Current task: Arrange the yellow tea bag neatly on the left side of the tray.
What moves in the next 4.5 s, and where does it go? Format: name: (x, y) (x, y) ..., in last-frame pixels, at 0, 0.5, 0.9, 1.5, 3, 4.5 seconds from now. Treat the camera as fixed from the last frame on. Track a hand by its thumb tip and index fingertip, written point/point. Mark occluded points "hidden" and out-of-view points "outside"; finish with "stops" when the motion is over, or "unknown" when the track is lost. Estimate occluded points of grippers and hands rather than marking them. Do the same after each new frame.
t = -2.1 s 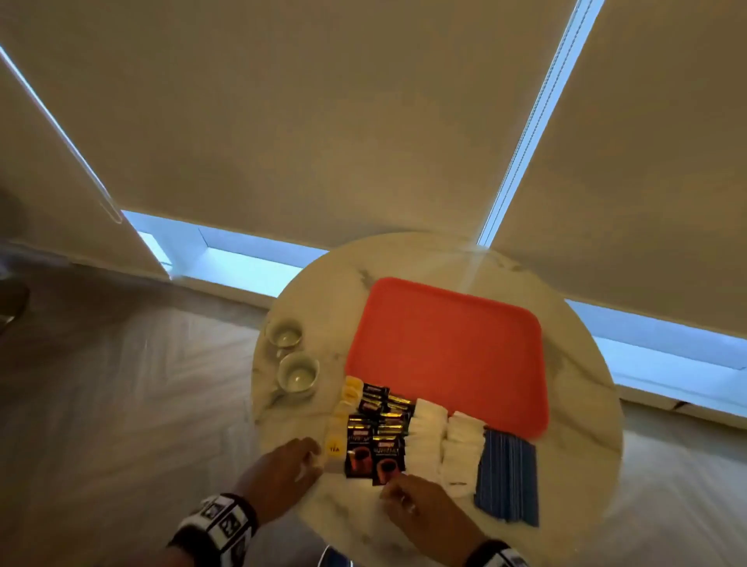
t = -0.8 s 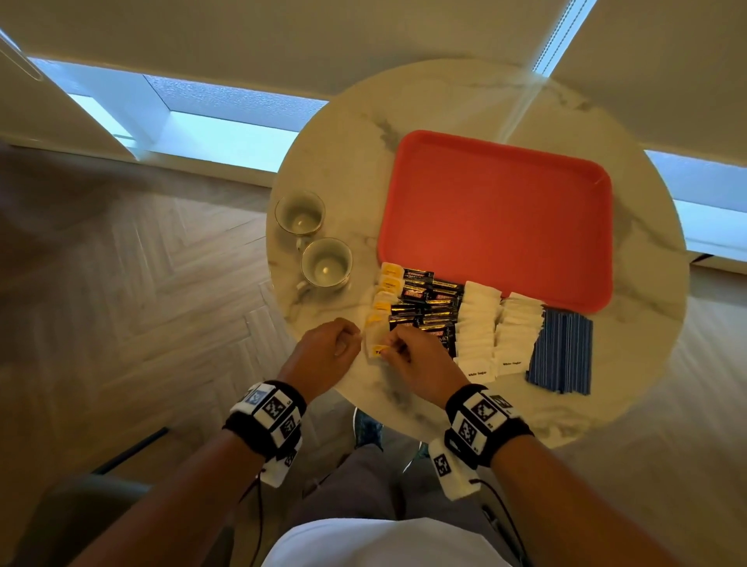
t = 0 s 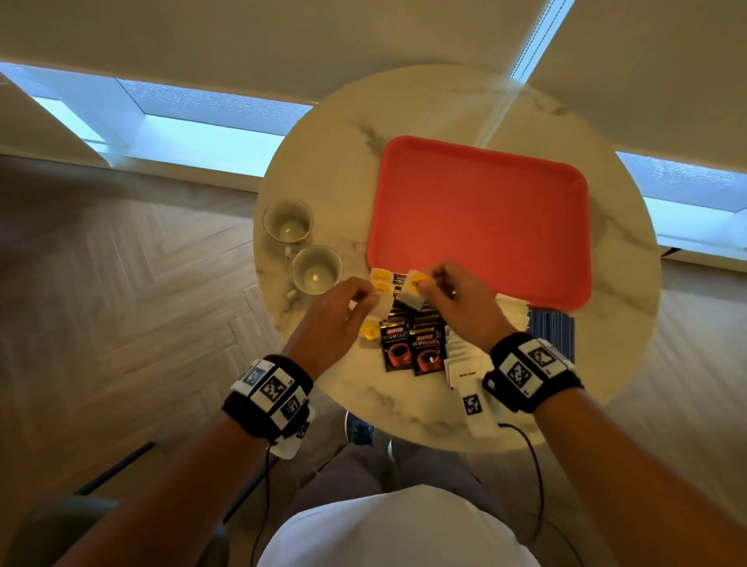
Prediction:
yellow tea bag: (413, 289) (415, 160) (405, 147) stops
yellow tea bag: (379, 304) (408, 183) (406, 169) (403, 159) stops
left hand: (375, 299)/(373, 296) (400, 169)/(401, 170) (398, 151)/(401, 154) (398, 137)/(401, 140) (407, 197)/(404, 193) (353, 341)/(349, 338)
right hand: (422, 283)/(426, 286) (420, 159)/(422, 154) (411, 145)/(416, 142) (409, 151)/(411, 150) (419, 198)/(424, 199) (390, 325)/(387, 319)

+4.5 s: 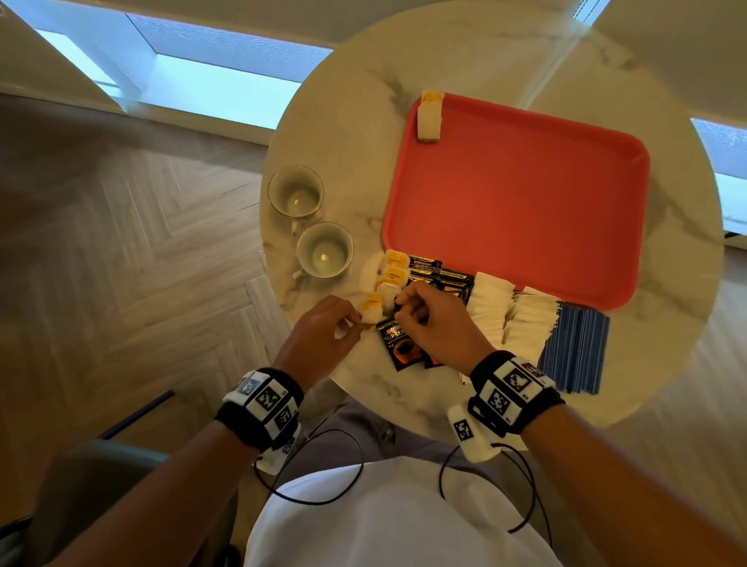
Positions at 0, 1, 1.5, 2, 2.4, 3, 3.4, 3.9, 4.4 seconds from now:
yellow tea bag: (389, 296) (388, 291) (389, 290) (385, 291) (400, 281) (421, 256) (448, 151) (429, 116) (425, 115)
yellow tea bag: (371, 307) (366, 301) (370, 299) (374, 296) (369, 303) (389, 294) (430, 160) (428, 149) (427, 142)
left hand: (362, 328)/(357, 324) (388, 336)/(395, 332) (372, 310)/(380, 298) (374, 297)/(370, 288) (370, 311)/(364, 278) (378, 296)/(380, 289) (426, 151)/(424, 146) (419, 132)/(422, 134) (416, 130)/(417, 133)
right hand: (402, 315)/(400, 308) (395, 284)/(395, 288) (395, 283)/(398, 291) (386, 293)/(383, 301) (404, 281)/(405, 289) (427, 255)/(430, 262) (454, 142)/(454, 148) (435, 130)/(443, 123) (438, 134)/(441, 129)

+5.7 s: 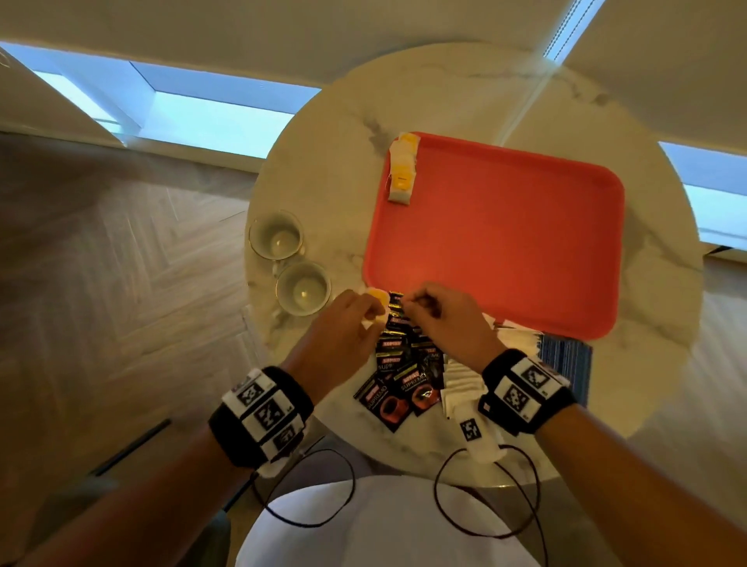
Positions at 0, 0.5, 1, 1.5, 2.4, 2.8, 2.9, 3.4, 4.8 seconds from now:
yellow tea bag: hidden (369, 332) (374, 324) (390, 318) (412, 208) (402, 189) stops
yellow tea bag: hidden hidden hidden (368, 329) (398, 237) (401, 224) (402, 220) (402, 214) (396, 205)
left hand: (381, 324)/(382, 312) (362, 333)/(360, 324) (360, 334)/(361, 325) (363, 335)/(362, 329) (387, 225)/(391, 222) (392, 205)/(395, 200) (394, 201)/(397, 196) (396, 191)/(397, 184) (365, 329)/(367, 321)
right hand: (408, 306)/(405, 306) (392, 334)/(388, 334) (371, 329)/(371, 328) (393, 318)/(394, 315) (418, 203)/(418, 204) (407, 190)/(411, 184) (409, 187)/(416, 182) (413, 204)/(415, 212) (398, 304)/(397, 312)

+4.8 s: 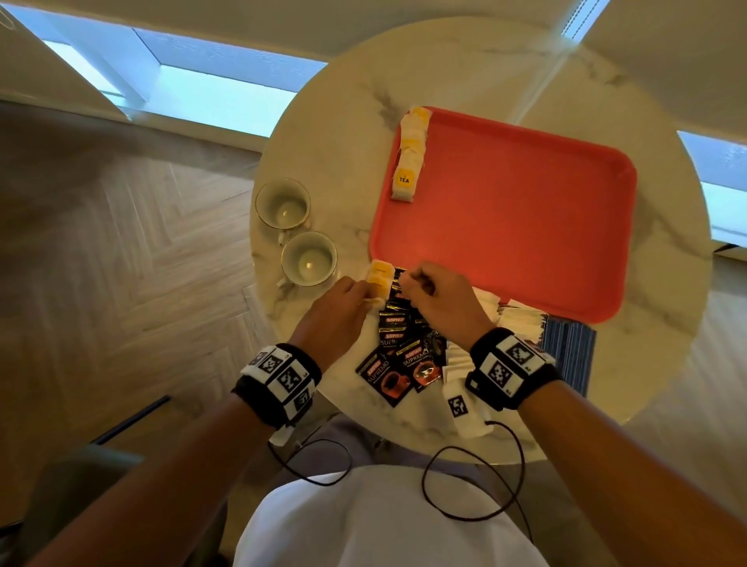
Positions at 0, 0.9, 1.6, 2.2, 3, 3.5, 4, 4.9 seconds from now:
yellow tea bag: (382, 270) (407, 274) (405, 261) (408, 195) (403, 186) stops
yellow tea bag: (377, 290) (376, 291) (375, 279) (400, 218) (407, 196) (402, 201) stops
yellow tea bag: hidden hidden hidden (378, 282) (378, 282) (378, 282) (385, 280) (398, 276)
left hand: (370, 303)/(372, 296) (376, 295)/(378, 270) (378, 296)/(379, 289) (396, 209)/(397, 204) (399, 178)/(403, 172) (393, 196)/(395, 191) (390, 264)/(390, 269) (374, 289)/(371, 272)
right hand: (405, 279)/(404, 287) (410, 276)/(411, 279) (409, 264)/(411, 267) (412, 203)/(423, 196) (415, 199)/(418, 199) (407, 209)/(413, 204) (419, 246)/(424, 248) (402, 275)/(404, 282)

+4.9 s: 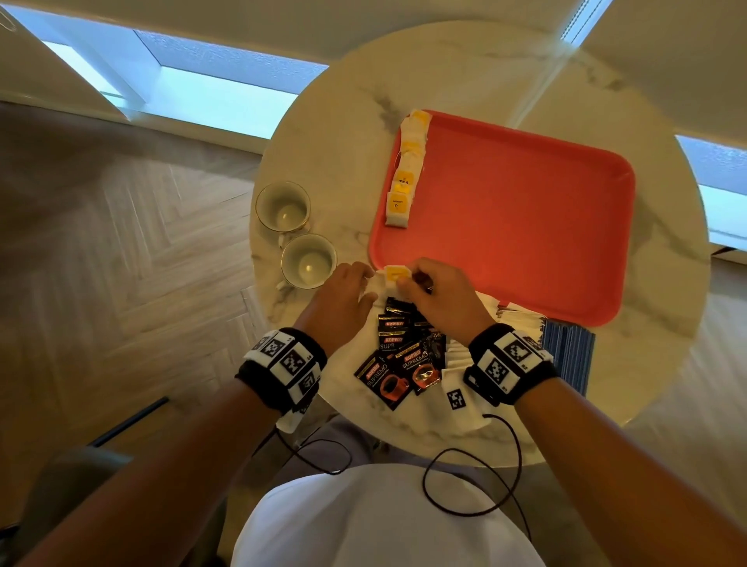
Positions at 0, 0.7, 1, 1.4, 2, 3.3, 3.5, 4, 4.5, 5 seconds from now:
yellow tea bag: (397, 279) (405, 274) (405, 268) (405, 259) (396, 207) stops
yellow tea bag: hidden (376, 294) (369, 302) (370, 301) (399, 245) (394, 229) stops
yellow tea bag: hidden hidden hidden hidden hidden (374, 284) (370, 303) (379, 290) (395, 247) (391, 248)
left hand: (373, 292)/(370, 275) (378, 303)/(368, 297) (367, 307)/(370, 296) (379, 301)/(385, 295) (387, 252)/(391, 245) (366, 291)/(380, 271) (360, 317)/(377, 291) (379, 293)/(381, 285) (384, 279)/(387, 262) (363, 324)/(369, 317)
right hand: (401, 278)/(402, 285) (410, 273)/(413, 279) (408, 268)/(412, 276) (410, 258)/(414, 266) (399, 228)/(414, 218) (401, 231)/(412, 226) (422, 232)/(429, 235) (387, 299)/(386, 281) (394, 251)/(401, 248) (397, 250)/(407, 239)

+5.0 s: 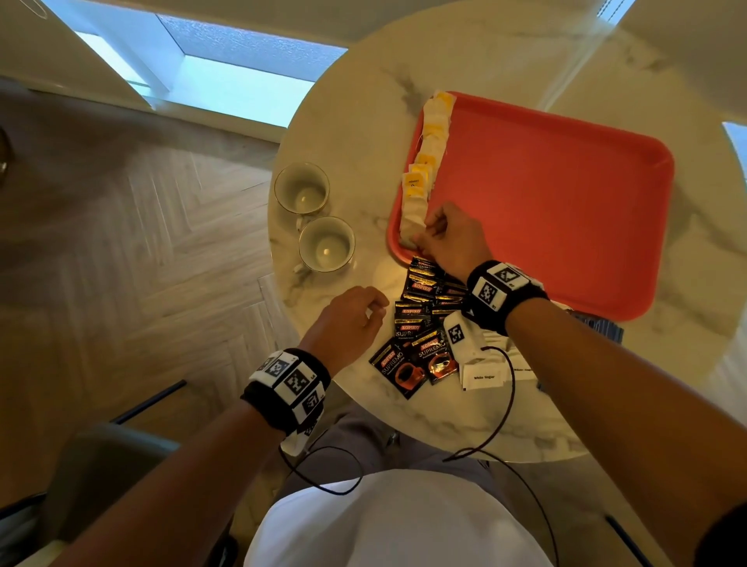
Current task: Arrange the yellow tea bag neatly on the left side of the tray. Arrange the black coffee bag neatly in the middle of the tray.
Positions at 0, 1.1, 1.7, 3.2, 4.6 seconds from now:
black coffee bag: (410, 326) (410, 326) (421, 305) (477, 116) (467, 103)
black coffee bag: hidden hidden hidden (467, 171) (464, 137)
black coffee bag: (399, 368) (403, 373) (406, 341) stops
left hand: (380, 310)/(386, 303) (390, 349)/(386, 339) (396, 303)/(392, 287) (458, 151)/(451, 148) (451, 160)/(447, 153)
right hand: (417, 236)/(428, 225) (428, 321)/(426, 317) (431, 305)/(438, 308) (489, 115)/(493, 114) (476, 134)/(487, 132)

